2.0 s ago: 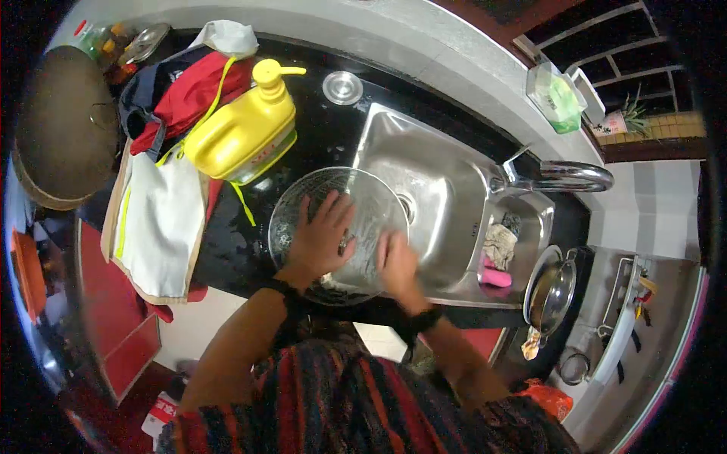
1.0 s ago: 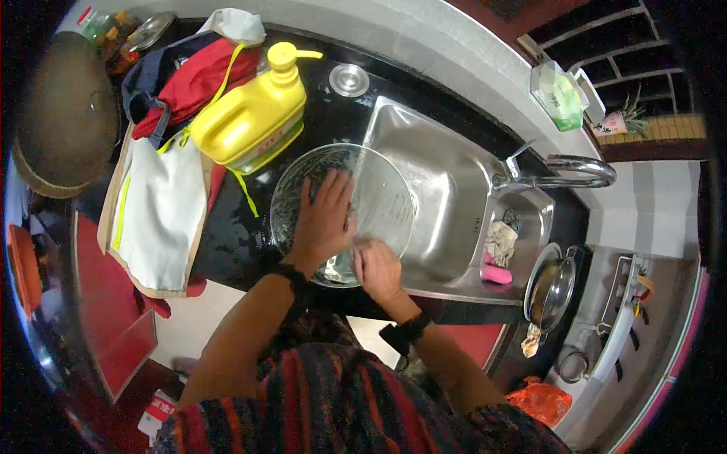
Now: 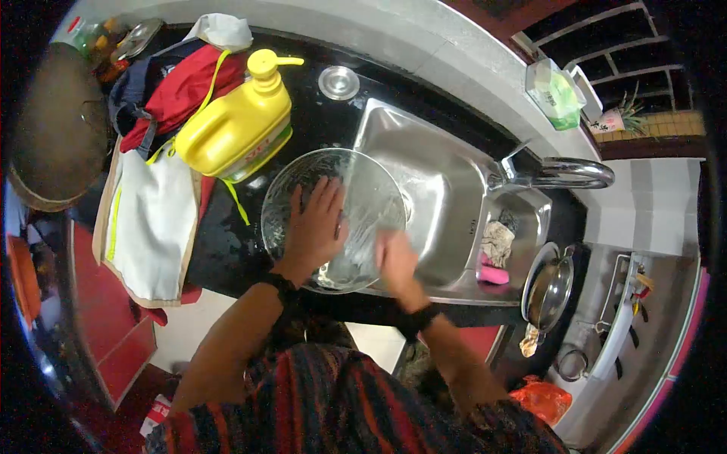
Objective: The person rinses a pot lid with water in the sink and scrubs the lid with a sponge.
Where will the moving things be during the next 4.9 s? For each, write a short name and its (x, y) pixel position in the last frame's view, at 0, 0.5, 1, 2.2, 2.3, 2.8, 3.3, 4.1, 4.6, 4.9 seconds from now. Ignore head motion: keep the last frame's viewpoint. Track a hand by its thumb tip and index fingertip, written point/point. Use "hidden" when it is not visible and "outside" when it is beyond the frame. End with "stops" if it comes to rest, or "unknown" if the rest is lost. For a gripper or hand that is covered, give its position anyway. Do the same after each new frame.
round glass pot lid: (333, 220) (332, 220) (332, 220) (331, 223) (331, 223) (337, 224) (347, 230) stops
beige scrubbing sponge: (387, 237) (406, 208) (403, 186) (359, 230) (372, 193) (406, 253) (415, 226) (382, 233) (381, 209) (377, 242)
left hand: (340, 220)/(341, 184) (339, 221)/(340, 185) (339, 220)/(340, 185) (344, 230)/(345, 196) (342, 228)/(343, 195) (345, 230)/(347, 197) (349, 238)/(340, 206) (354, 239)/(350, 216) (344, 225)/(344, 212) (345, 226)/(345, 215)
right hand: (376, 237)/(383, 234) (395, 206)/(403, 207) (398, 183)/(404, 184) (356, 239)/(361, 229) (365, 195)/(371, 185) (410, 239)/(412, 239) (404, 201)/(401, 198) (378, 236)/(381, 226) (376, 213)/(375, 206) (376, 246)/(378, 242)

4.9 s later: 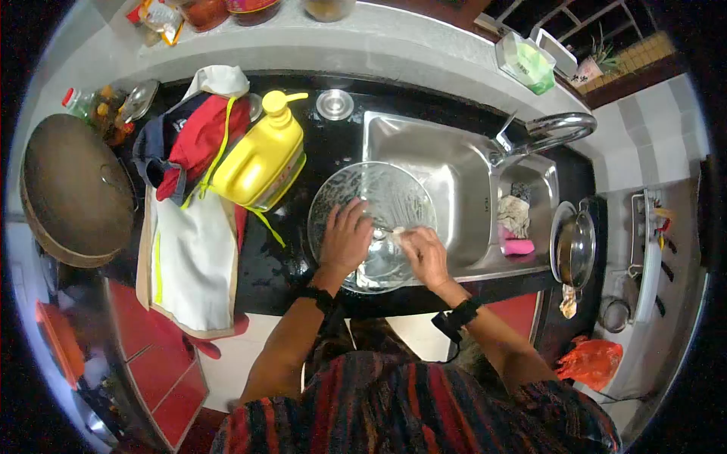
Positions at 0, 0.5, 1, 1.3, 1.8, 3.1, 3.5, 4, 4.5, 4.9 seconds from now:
beige scrubbing sponge: (402, 235) (382, 269) (388, 248) (379, 249) (392, 270) (409, 187) (416, 174) (428, 184) (423, 181) (411, 169)
left hand: (371, 228)/(368, 218) (371, 229)/(368, 217) (371, 228)/(370, 218) (363, 226)/(367, 217) (379, 235)/(376, 212) (376, 226)/(380, 200) stops
right hand: (402, 238)/(403, 234) (392, 268)/(394, 264) (390, 258)/(390, 250) (382, 260)/(380, 249) (400, 277)/(399, 269) (404, 194)/(407, 186) (415, 182)/(418, 179) (425, 188)/(430, 188) (422, 183)/(425, 182) (413, 174)/(416, 169)

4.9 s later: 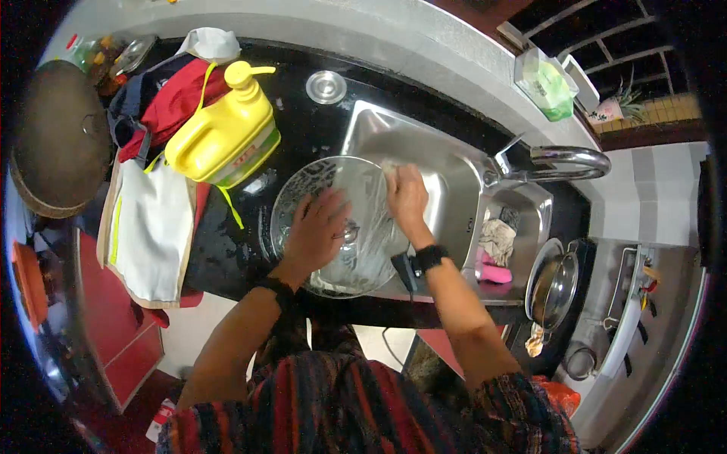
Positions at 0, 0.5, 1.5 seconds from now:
beige scrubbing sponge: (393, 171) (349, 159) (379, 256)
right hand: (393, 178)/(398, 173) (351, 159)/(357, 157) (375, 261)/(385, 258)

